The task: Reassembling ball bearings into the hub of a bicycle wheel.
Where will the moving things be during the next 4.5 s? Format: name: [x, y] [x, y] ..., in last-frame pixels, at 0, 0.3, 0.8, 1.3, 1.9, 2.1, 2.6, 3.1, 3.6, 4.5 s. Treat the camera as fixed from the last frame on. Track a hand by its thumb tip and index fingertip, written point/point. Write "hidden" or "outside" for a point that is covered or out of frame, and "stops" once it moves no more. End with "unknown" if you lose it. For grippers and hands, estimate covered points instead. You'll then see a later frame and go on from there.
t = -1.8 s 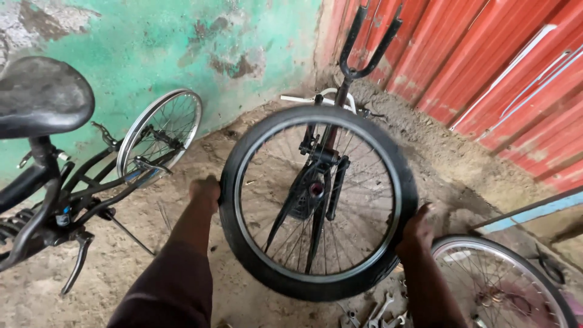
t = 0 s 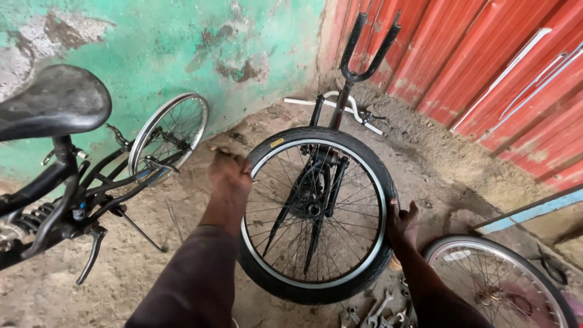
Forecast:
bicycle wheel with black tire: [316, 213] [310, 211] [308, 211] [305, 209] [304, 211] [304, 210] [305, 211] [303, 210] [305, 211] [317, 210]
left hand: [223, 149]/[225, 153] [239, 175]/[248, 179] [222, 165]/[235, 170] [212, 158]/[228, 163] [214, 156]/[231, 163] [215, 156]/[231, 161] [216, 155]/[232, 160] [219, 154]/[236, 160] [220, 154]/[237, 161] [232, 209]/[226, 186]
right hand: [390, 200]/[411, 204] [385, 204]/[407, 190] [341, 217]/[346, 189] [308, 237]/[313, 204] [306, 234]/[312, 206] [304, 233]/[311, 208] [308, 227]/[315, 209] [290, 230]/[310, 205] [297, 237]/[308, 213] [401, 210]/[407, 223]

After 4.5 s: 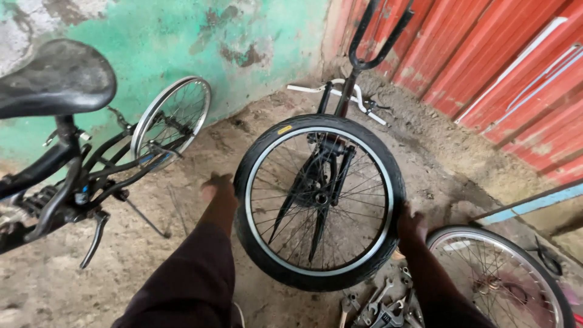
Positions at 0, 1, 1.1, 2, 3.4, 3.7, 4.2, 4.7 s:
bicycle wheel with black tire: [320, 201] [366, 139] [373, 132] [328, 193] [326, 197] [325, 199] [325, 198] [330, 184]
left hand: [234, 200]/[228, 177] [217, 125]/[232, 135] [209, 119]/[221, 123] [216, 159]/[221, 173] [229, 152]/[244, 155] [228, 150]/[244, 154] [230, 148]/[246, 151] [234, 148]/[250, 153]
right hand: [404, 202]/[409, 216] [518, 194]/[474, 176] [525, 183]/[486, 158] [403, 190]/[409, 190] [395, 211]/[394, 226] [391, 213]/[390, 229] [396, 211]/[395, 226] [403, 197]/[397, 213]

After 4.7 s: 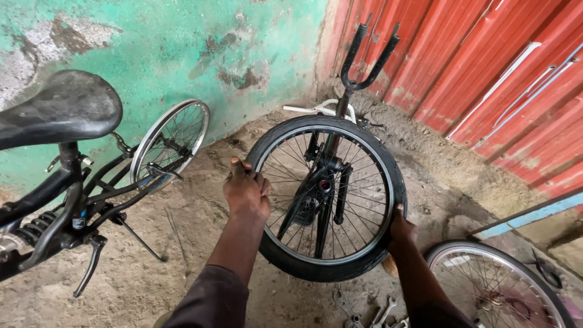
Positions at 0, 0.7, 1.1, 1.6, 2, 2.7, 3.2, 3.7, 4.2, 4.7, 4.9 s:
bicycle wheel with black tire: [325, 196] [321, 200] [318, 200] [318, 200] [318, 200] [318, 200] [314, 210] [315, 210] [315, 208] [313, 212] [313, 212]
handful of steel ball bearings: hidden hidden hidden hidden hidden hidden hidden hidden hidden [253, 180] [250, 214]
left hand: [231, 163]/[246, 167] [231, 166]/[246, 169] [260, 167]/[269, 174] [258, 167]/[269, 170] [267, 166]/[284, 156] [268, 165]/[287, 159] [263, 163]/[282, 157] [260, 161]/[278, 154] [253, 160]/[270, 152] [233, 160]/[253, 153] [225, 188]/[244, 174]
right hand: [398, 206]/[393, 222] [400, 207]/[417, 220] [353, 194]/[355, 186] [334, 202]/[335, 190] [325, 203]/[322, 188] [319, 207]/[323, 196] [318, 211]/[325, 196] [318, 223]/[320, 205] [310, 217]/[316, 203] [347, 189]/[345, 183] [368, 187]/[358, 187]

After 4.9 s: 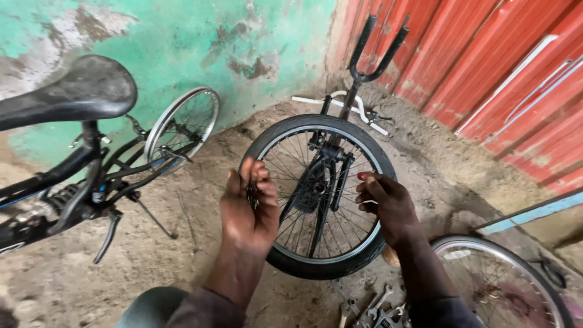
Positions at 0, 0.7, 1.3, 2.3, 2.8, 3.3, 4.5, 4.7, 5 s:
handful of steel ball bearings: [252, 194] [270, 196] [293, 200] [293, 198] [291, 199] [298, 205] [293, 203] [296, 202] [298, 204]
left hand: [230, 169]/[248, 156] [249, 171]/[276, 160] [276, 172]/[303, 164] [274, 171]/[304, 163] [273, 170]/[301, 162] [283, 174]/[313, 172] [244, 181]/[304, 156] [242, 183]/[307, 154] [246, 182]/[311, 155]
right hand: [368, 176]/[359, 176] [333, 192]/[327, 177] [356, 175]/[326, 162] [378, 180]/[340, 167] [374, 185]/[333, 167] [381, 176]/[349, 163] [327, 197]/[325, 179] [311, 211]/[307, 193] [311, 213]/[305, 196]

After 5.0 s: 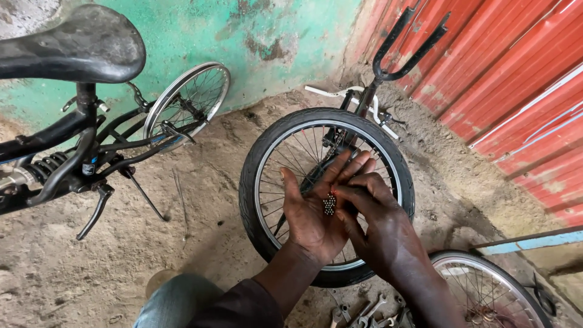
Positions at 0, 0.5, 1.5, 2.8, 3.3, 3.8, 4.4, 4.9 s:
left hand: [273, 172]/[349, 152] [276, 174]/[349, 155] [284, 168]/[347, 159] [285, 168]/[346, 162] stops
right hand: [342, 216]/[338, 197] [342, 218]/[330, 196] [365, 193]/[355, 189] [356, 200]/[356, 191] [353, 198]/[351, 193] [358, 193]/[351, 192] [356, 195]/[352, 191] [362, 193]/[354, 192]

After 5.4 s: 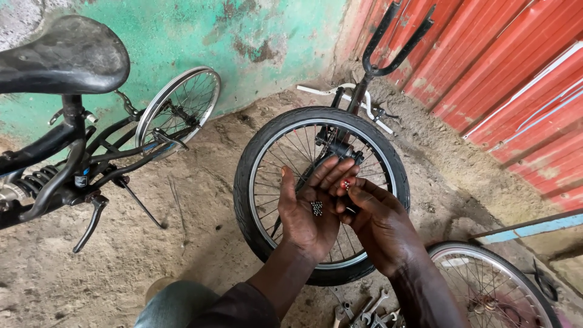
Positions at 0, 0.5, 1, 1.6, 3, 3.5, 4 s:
handful of steel ball bearings: [317, 209] [317, 207] [317, 207] [317, 207] [261, 167] [246, 167] [199, 163]
left hand: [278, 168]/[334, 160] [279, 169]/[334, 161] [279, 168]/[335, 160] [279, 167]/[336, 160] [221, 137]/[260, 117] [203, 137]/[240, 117] [150, 141]/[180, 118]
right hand: [353, 188]/[343, 185] [344, 195]/[342, 188] [347, 191]/[342, 188] [354, 186]/[345, 189] [362, 180]/[356, 179] [343, 194]/[333, 187] [341, 198]/[333, 189]

